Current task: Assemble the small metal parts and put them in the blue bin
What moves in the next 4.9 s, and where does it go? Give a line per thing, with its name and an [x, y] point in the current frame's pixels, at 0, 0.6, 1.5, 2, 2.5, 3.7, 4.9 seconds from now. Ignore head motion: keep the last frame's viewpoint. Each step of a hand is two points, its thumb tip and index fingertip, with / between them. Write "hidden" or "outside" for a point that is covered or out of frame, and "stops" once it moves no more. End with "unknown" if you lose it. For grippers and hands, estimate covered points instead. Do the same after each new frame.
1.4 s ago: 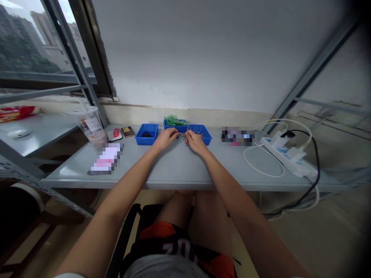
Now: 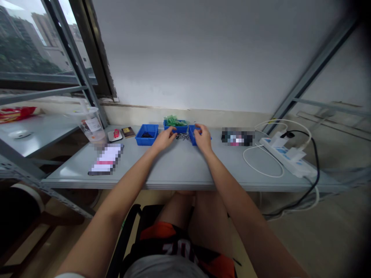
small dark metal part: hidden hidden hidden [177, 144] [178, 141] [180, 137] [180, 136]
left hand: [177, 134]/[177, 130] [175, 141]/[177, 141] [175, 142]/[177, 142] [175, 145]/[177, 145] [174, 146]/[176, 146] [179, 138]/[178, 140] [178, 140]/[179, 140]
right hand: [195, 130]/[193, 125] [182, 145]/[180, 141] [179, 146]/[178, 146] [181, 145]/[177, 146] [181, 143]/[177, 142] [182, 140]/[179, 142] [181, 138]/[179, 140]

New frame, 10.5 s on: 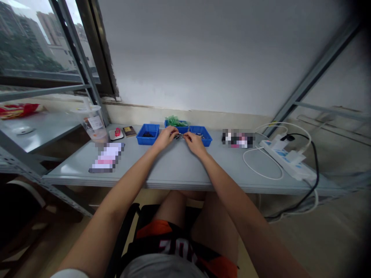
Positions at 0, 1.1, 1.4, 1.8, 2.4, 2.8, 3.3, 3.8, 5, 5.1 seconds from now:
small dark metal part: [180, 134] [161, 126] hidden hidden hidden hidden hidden hidden hidden hidden
left hand: [177, 133]/[178, 134] [162, 128]/[162, 129] [149, 132]/[148, 132] [165, 130]/[165, 131] [174, 143]/[175, 143] [175, 144]/[177, 144] [176, 147]/[176, 148] [173, 146]/[174, 148] [179, 138]/[180, 140] [179, 138]/[180, 140]
right hand: [184, 137]/[181, 137] [184, 139]/[181, 138] [181, 145]/[179, 143] [180, 146]/[181, 146] [183, 144]/[181, 141] [182, 145]/[178, 143] [180, 145]/[176, 145] [182, 145]/[179, 145] [179, 144]/[177, 144] [179, 143]/[177, 143]

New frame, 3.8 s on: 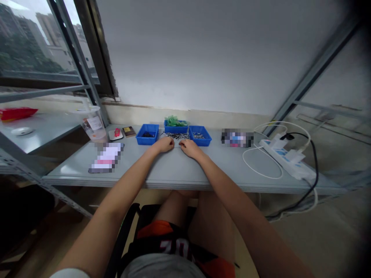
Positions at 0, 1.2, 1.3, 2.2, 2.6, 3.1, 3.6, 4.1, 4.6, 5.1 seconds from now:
small silver metal part: [179, 144] [178, 139] [178, 139] [180, 139] stops
left hand: [171, 146]/[173, 148] [178, 138]/[178, 140] [178, 138]/[179, 139] [177, 142]/[180, 141] [177, 141]/[178, 141] [176, 142]/[177, 142] [178, 137]/[178, 138] stops
right hand: [181, 145]/[178, 145] [178, 143]/[176, 144] [178, 143]/[176, 143] [180, 139]/[179, 144] stops

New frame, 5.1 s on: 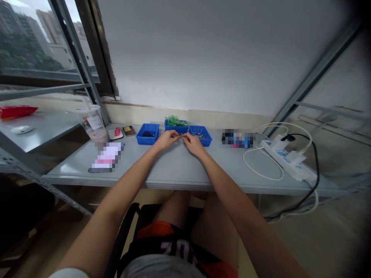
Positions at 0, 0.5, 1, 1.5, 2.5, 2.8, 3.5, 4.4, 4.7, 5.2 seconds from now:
small silver metal part: [181, 136] [181, 136] [195, 129] hidden hidden hidden hidden hidden hidden hidden
left hand: [180, 138]/[179, 138] [178, 139]/[178, 140] [176, 136]/[177, 137] [181, 147]/[181, 146] [185, 147]/[182, 145] [181, 144]/[181, 145] [180, 134]/[180, 131] [180, 138]/[181, 140] [179, 142]/[180, 143] [178, 141]/[179, 141]
right hand: [182, 138]/[180, 139] [183, 138]/[182, 140] [198, 131]/[196, 133] [207, 127]/[206, 125] [188, 135]/[185, 134] [189, 135]/[187, 134] [183, 139]/[181, 140] [183, 138]/[183, 138] [184, 138]/[184, 141] [185, 143]/[183, 145]

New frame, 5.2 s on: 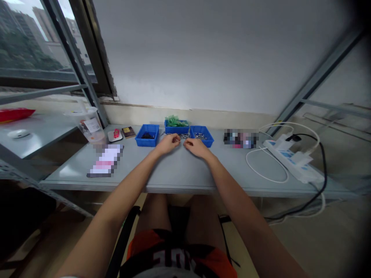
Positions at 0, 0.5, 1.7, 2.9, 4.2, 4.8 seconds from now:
left hand: [178, 143]/[180, 142] [181, 143]/[181, 142] [180, 143]/[180, 143] [180, 142]/[180, 142] [180, 141]/[181, 141] [182, 147]/[183, 149]
right hand: [185, 145]/[184, 147] [185, 145]/[183, 148] [183, 142]/[182, 145] [182, 141]/[181, 141] [182, 147]/[180, 149] [184, 138]/[183, 139]

